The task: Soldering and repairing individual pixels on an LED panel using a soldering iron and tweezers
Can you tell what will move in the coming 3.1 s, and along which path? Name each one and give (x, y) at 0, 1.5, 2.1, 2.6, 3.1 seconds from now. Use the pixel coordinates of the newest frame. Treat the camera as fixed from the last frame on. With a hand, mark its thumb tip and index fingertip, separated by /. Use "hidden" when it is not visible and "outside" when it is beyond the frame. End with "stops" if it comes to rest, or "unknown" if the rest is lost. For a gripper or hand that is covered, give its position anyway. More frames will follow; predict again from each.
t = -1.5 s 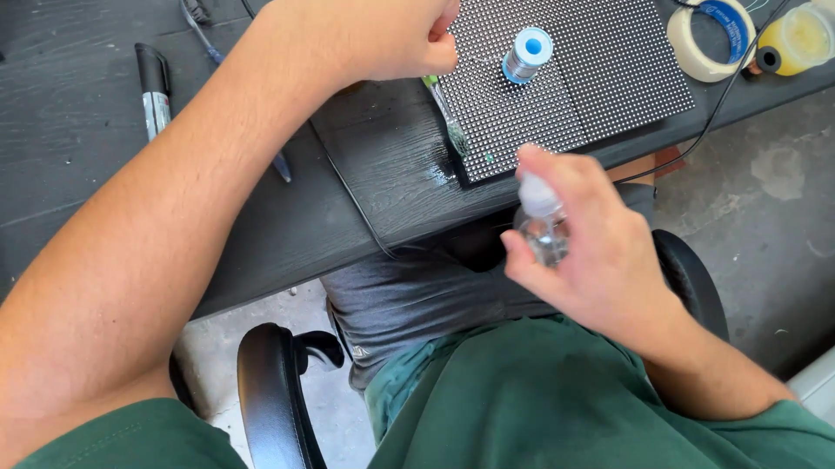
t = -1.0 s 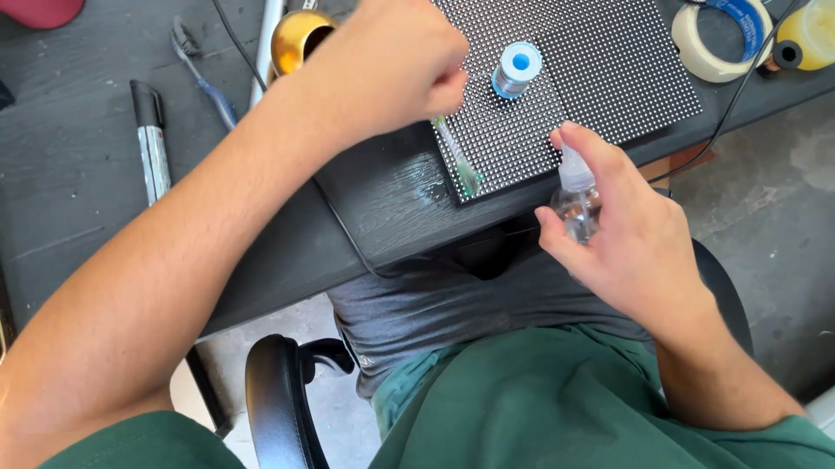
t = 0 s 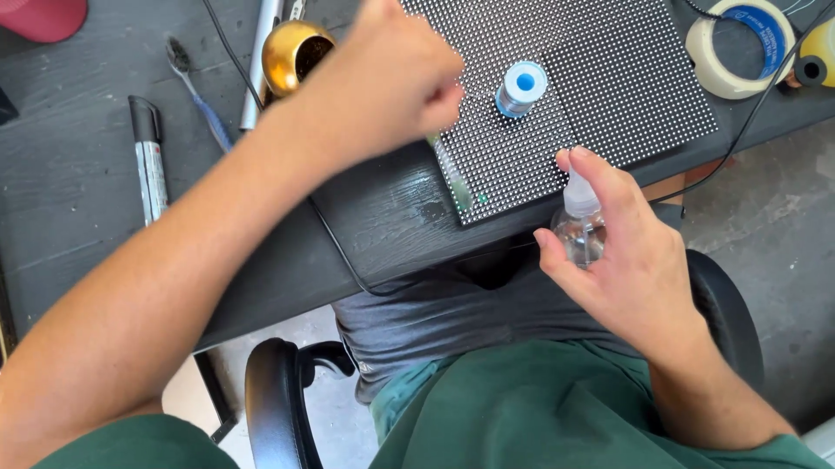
green toothbrush: (438, 147) (432, 150) (425, 127) (434, 146) (439, 160)

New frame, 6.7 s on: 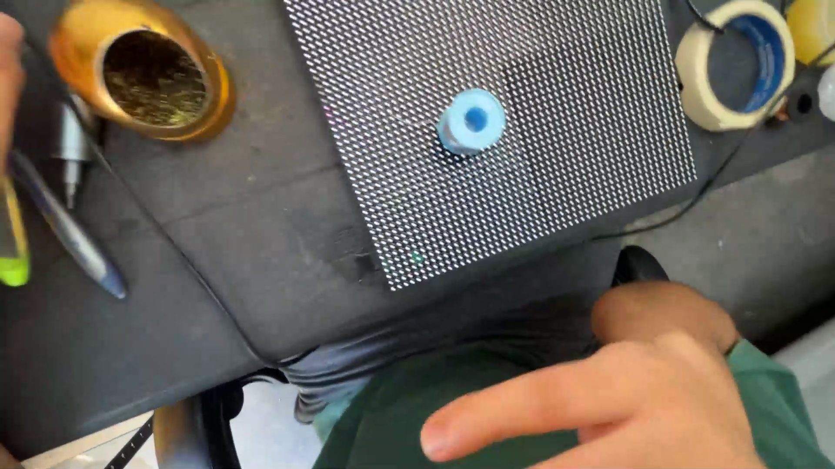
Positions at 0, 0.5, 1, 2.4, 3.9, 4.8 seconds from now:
green toothbrush: hidden hidden (16, 212) (5, 141) stops
metal tweezers: outside outside outside outside outside (395, 92)
black LED matrix panel: (496, 98) (496, 98) (496, 98) (496, 98) (496, 98) (505, 52)
gold soldering tip cleaner: (146, 70) (146, 70) (146, 70) (146, 70) (167, 47) (70, 23)
right hand: (583, 446)/(485, 412) outside (344, 187)/(323, 116) (699, 104)/(713, 31) (577, 322)/(590, 279) (533, 246)/(575, 168)

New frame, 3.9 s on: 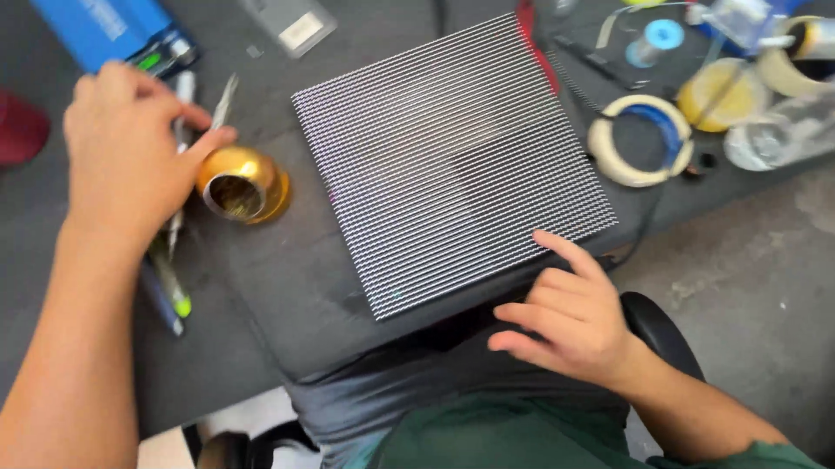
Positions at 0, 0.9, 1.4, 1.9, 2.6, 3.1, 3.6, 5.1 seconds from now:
metal tweezers: (224, 104) (373, 199) (332, 169) (360, 169) (298, 162) (302, 157) (294, 157) (158, 172)
black LED matrix panel: (446, 159) (447, 173) (457, 175) (460, 178) (457, 171) (450, 176) stops
gold soldering tip cleaner: (244, 185) (193, 181) stops
left hand: (233, 135)/(205, 126) (346, 197)/(334, 176) (316, 175)/(309, 166) (296, 178)/(287, 179) (312, 175)/(299, 142) (296, 184)/(284, 161) (287, 181)/(281, 178) (157, 199)/(151, 198)
right hand: (489, 342)/(502, 312) (470, 294)/(494, 238) (469, 303)/(499, 242) (465, 308)/(498, 245) (470, 300)/(494, 237) (462, 307)/(492, 247) (412, 362)/(402, 274) (413, 348)/(375, 272)

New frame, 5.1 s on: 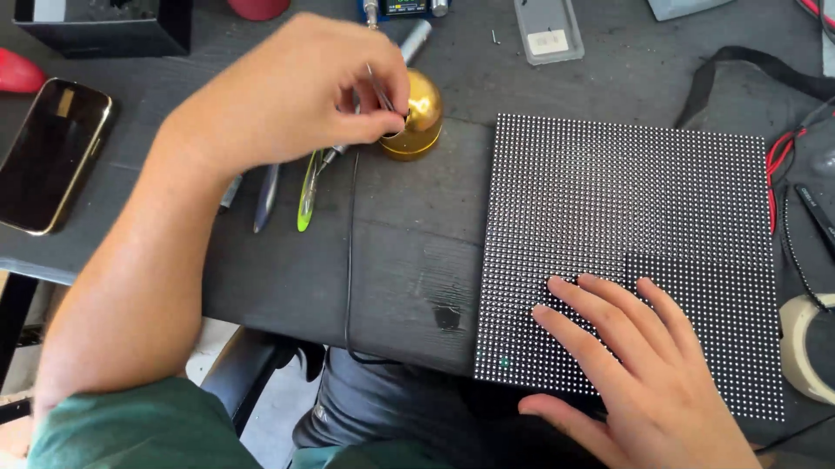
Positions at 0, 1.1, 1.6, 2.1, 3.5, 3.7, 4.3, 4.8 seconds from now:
metal tweezers: (381, 94) (396, 85) (377, 94) (426, 149) (492, 128) (482, 130) (482, 148) (493, 150)
left hand: (395, 120)/(395, 117) (427, 104)/(423, 94) (398, 121)/(389, 115) (476, 188)/(466, 180) (515, 168)/(507, 152) (502, 163)/(496, 166) (490, 187)/(488, 185) (492, 189)/(508, 175)
right hand: (522, 406)/(541, 311) (522, 370)/(551, 291) (526, 372)/(553, 295) (530, 370)/(566, 281) (482, 378)/(494, 284) (479, 366)/(492, 285) (478, 358)/(490, 288) (498, 300)/(484, 280)

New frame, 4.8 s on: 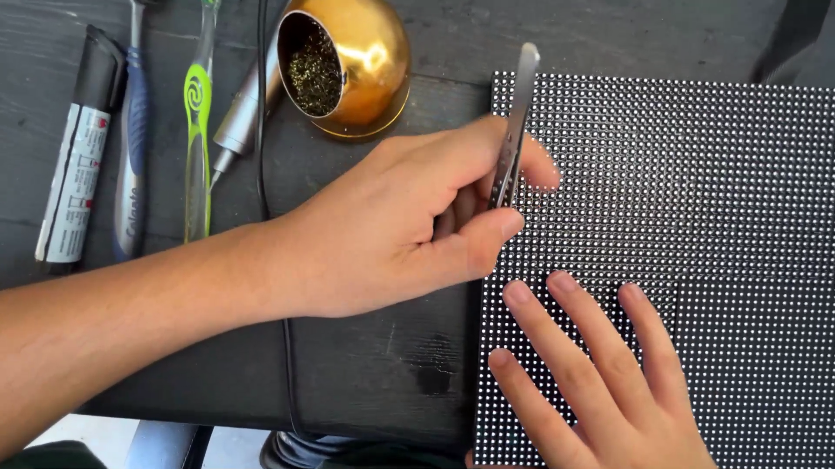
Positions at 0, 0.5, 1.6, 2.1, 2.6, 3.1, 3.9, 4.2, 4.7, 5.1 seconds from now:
metal tweezers: (513, 141) (539, 133) (527, 144) (530, 149) (529, 152) (525, 148) (530, 155) (531, 155) (525, 146) (526, 148)
left hand: (513, 218)/(540, 187) (528, 215)/(528, 202) (519, 223)/(514, 210) stops

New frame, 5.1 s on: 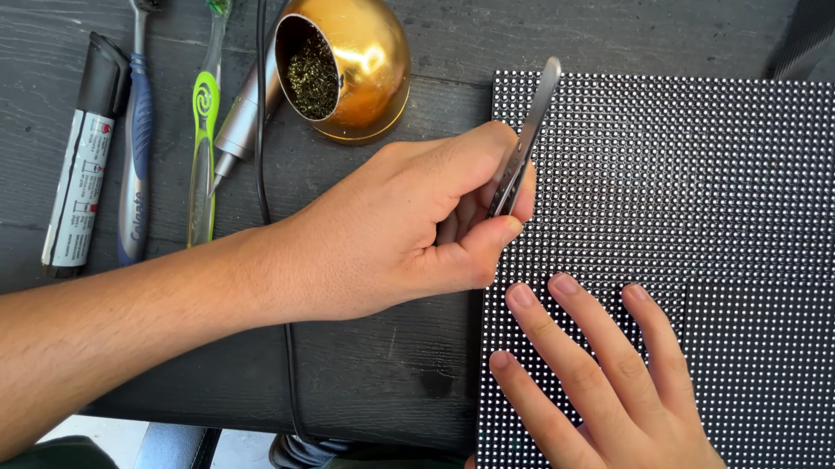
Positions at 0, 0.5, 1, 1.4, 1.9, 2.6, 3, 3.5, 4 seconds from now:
metal tweezers: (523, 149) (524, 151) (525, 151) (523, 151) (526, 153) (514, 134) (518, 141) (522, 145) (522, 148)

